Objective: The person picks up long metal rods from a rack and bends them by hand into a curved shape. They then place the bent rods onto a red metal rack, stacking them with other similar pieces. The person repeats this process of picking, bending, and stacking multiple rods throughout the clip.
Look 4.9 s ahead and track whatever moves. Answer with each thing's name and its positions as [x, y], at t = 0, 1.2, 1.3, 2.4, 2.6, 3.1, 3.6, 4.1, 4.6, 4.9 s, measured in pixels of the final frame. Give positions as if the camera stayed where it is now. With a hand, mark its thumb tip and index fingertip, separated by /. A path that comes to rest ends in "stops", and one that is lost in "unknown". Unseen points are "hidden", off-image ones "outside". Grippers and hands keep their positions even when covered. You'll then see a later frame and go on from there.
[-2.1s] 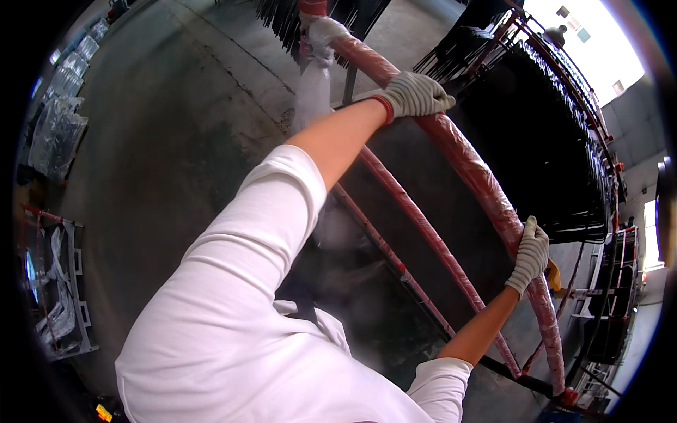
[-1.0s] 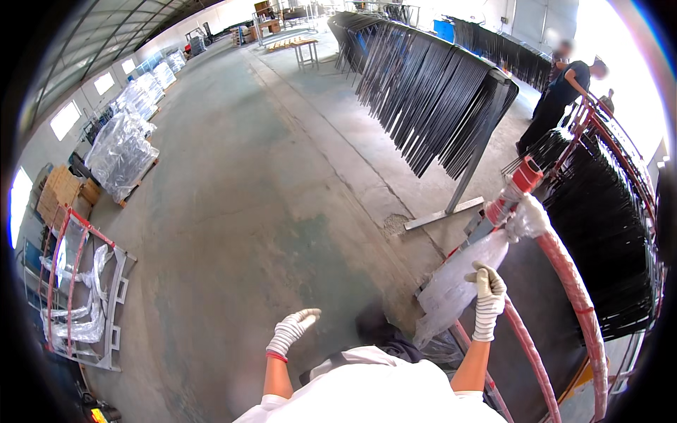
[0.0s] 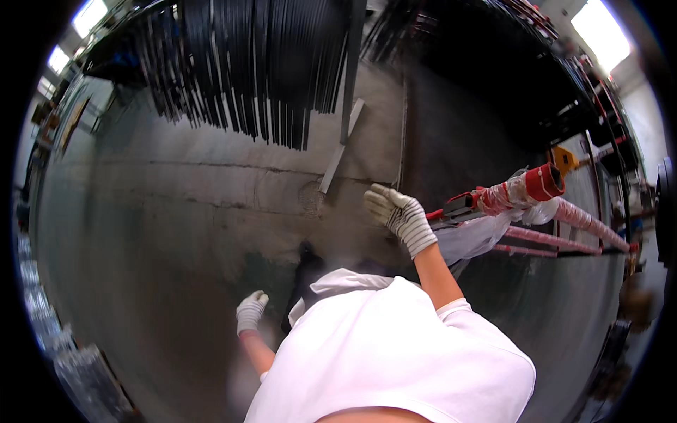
left hand: [266, 296]/[260, 292] [323, 140]/[318, 138] [351, 127]/[346, 125] [439, 100]/[436, 102] [432, 83]/[428, 84] [440, 69]/[436, 72] [476, 69]/[470, 72] [440, 42]/[436, 43] [456, 40]/[454, 41] [461, 45]/[458, 48]
right hand: [395, 187]/[375, 187] [440, 128]/[434, 122] [455, 129]/[448, 123] [488, 132]/[486, 131] [495, 110]/[492, 110] [511, 90]/[509, 90] [537, 108]/[533, 109] [559, 110]/[554, 109] [556, 80]/[554, 80] [554, 78]/[556, 84]

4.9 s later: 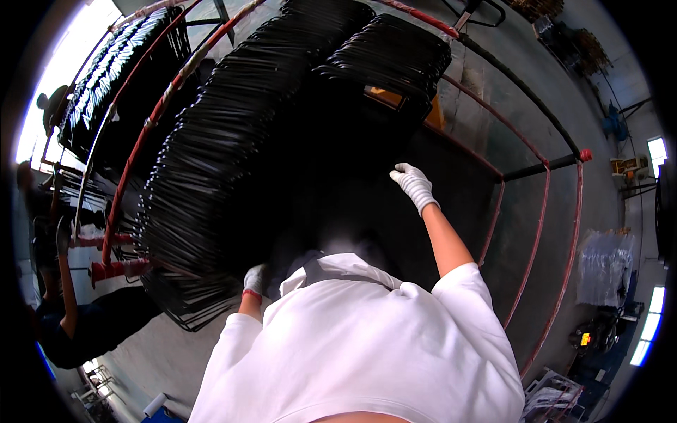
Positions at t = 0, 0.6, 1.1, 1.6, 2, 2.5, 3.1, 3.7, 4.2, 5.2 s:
black bent metal rod: hidden hidden hidden hidden hidden [364, 93] [351, 103] [345, 111] [359, 144] [373, 176]
black bent metal rod: hidden hidden hidden hidden hidden [369, 88] [355, 95] [373, 100] [374, 101] hidden
left hand: [264, 268]/[268, 270] [301, 286]/[304, 285] [294, 278]/[299, 277] [282, 195]/[284, 194] [361, 94]/[362, 98] [369, 94]/[369, 95] [363, 104]/[363, 105] [341, 106]/[335, 105] [360, 138]/[354, 137] [347, 171]/[347, 169]
right hand: [394, 171]/[399, 165] [376, 106]/[376, 109] [378, 100]/[377, 99] [393, 99]/[389, 100] [404, 123]/[398, 123] [420, 131]/[412, 132] [393, 121]/[390, 121] [412, 125]/[412, 128] [414, 122]/[414, 126] [416, 162]/[415, 165]

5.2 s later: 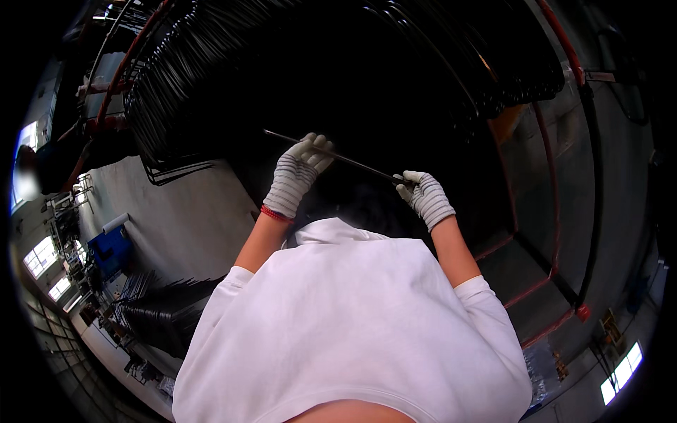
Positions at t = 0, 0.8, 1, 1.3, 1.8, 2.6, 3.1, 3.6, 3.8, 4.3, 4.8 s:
black bent metal rod: [341, 158] [286, 225] [288, 229] [302, 241] [289, 232] [253, 226] [249, 204] [238, 216] stops
left hand: [308, 140]/[313, 136] [238, 249]/[244, 242] [247, 259]/[252, 250] [263, 268]/[265, 261] [254, 261]/[250, 254] [232, 251]/[232, 240] [250, 247]/[251, 235] [253, 240]/[255, 227] [253, 240]/[254, 226] [254, 239]/[257, 225] [259, 226]/[262, 219]
right hand: [408, 171]/[405, 174] [322, 183]/[323, 186] [319, 187]/[319, 188] [326, 199]/[325, 201] [319, 190]/[318, 186] [279, 216]/[279, 209] [277, 216]/[281, 215] [264, 230]/[263, 230] [268, 232]/[265, 230] [269, 230]/[266, 221] [268, 238]/[267, 229]

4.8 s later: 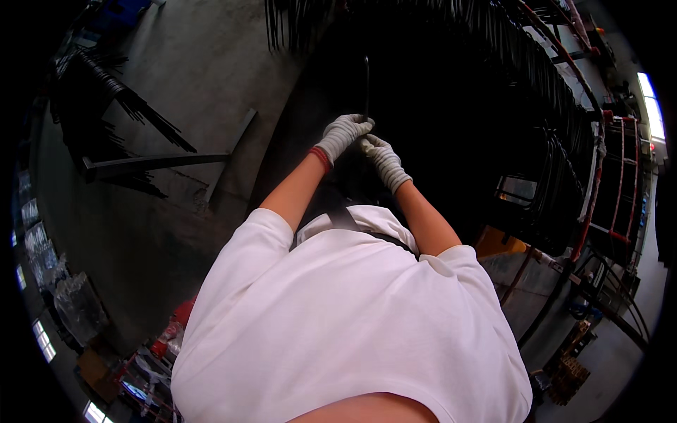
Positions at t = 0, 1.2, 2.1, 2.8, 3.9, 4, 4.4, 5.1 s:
right hand: [361, 141]/[359, 135] [356, 142]/[359, 139] [358, 142]/[358, 142] [355, 144]/[355, 145] [352, 144]/[352, 149] [352, 145]/[353, 149] [353, 143]/[354, 148] [355, 142]/[357, 141]

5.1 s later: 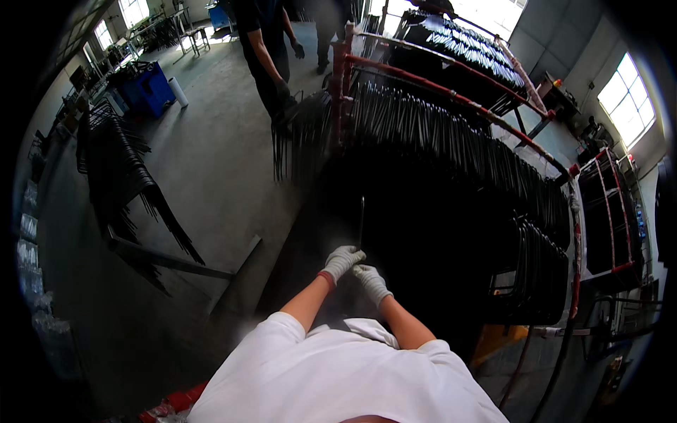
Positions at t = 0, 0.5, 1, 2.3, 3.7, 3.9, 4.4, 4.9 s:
black bent metal rod: [362, 231] [378, 228] [444, 231] [506, 253] [521, 264] stops
left hand: [366, 255]/[360, 251] [379, 254]/[374, 251] [394, 268]/[396, 268] [421, 301]/[422, 300] [410, 305]/[412, 304] [406, 305]/[407, 304] [416, 302]/[417, 302] [370, 276]/[375, 275]
right hand: [354, 268]/[356, 267] [371, 259]/[368, 261] [435, 257]/[428, 260] [494, 272]/[489, 277] [489, 280]/[499, 270] [475, 282]/[483, 272] [455, 288]/[457, 279] [419, 282]/[418, 276]

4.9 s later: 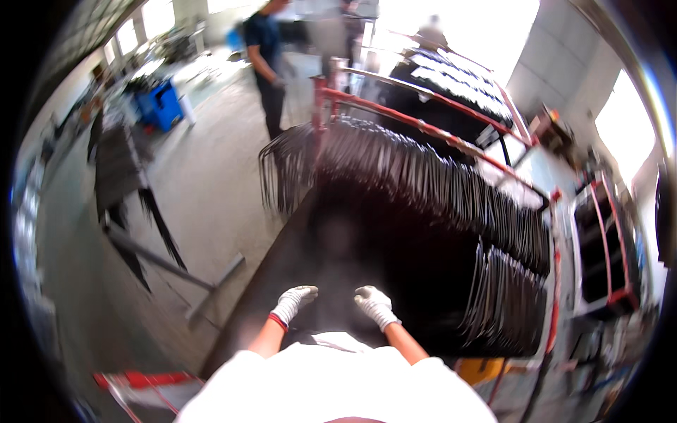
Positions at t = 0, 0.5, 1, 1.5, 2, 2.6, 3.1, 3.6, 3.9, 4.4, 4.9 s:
left hand: [309, 289]/[316, 289] [236, 277]/[242, 277] [225, 255]/[232, 254] [224, 237]/[230, 239] [253, 204]/[259, 205] [277, 174]/[282, 176] [322, 173]/[325, 161] [328, 175]/[333, 159] [325, 178]/[331, 159] stops
right hand: [357, 298]/[358, 293] [306, 271]/[308, 268] [310, 256]/[314, 253] [312, 58]/[318, 53] [302, 48]/[307, 43] [333, 159]/[338, 156] [325, 185]/[340, 166] [327, 192]/[339, 167] [324, 188]/[335, 164] unknown

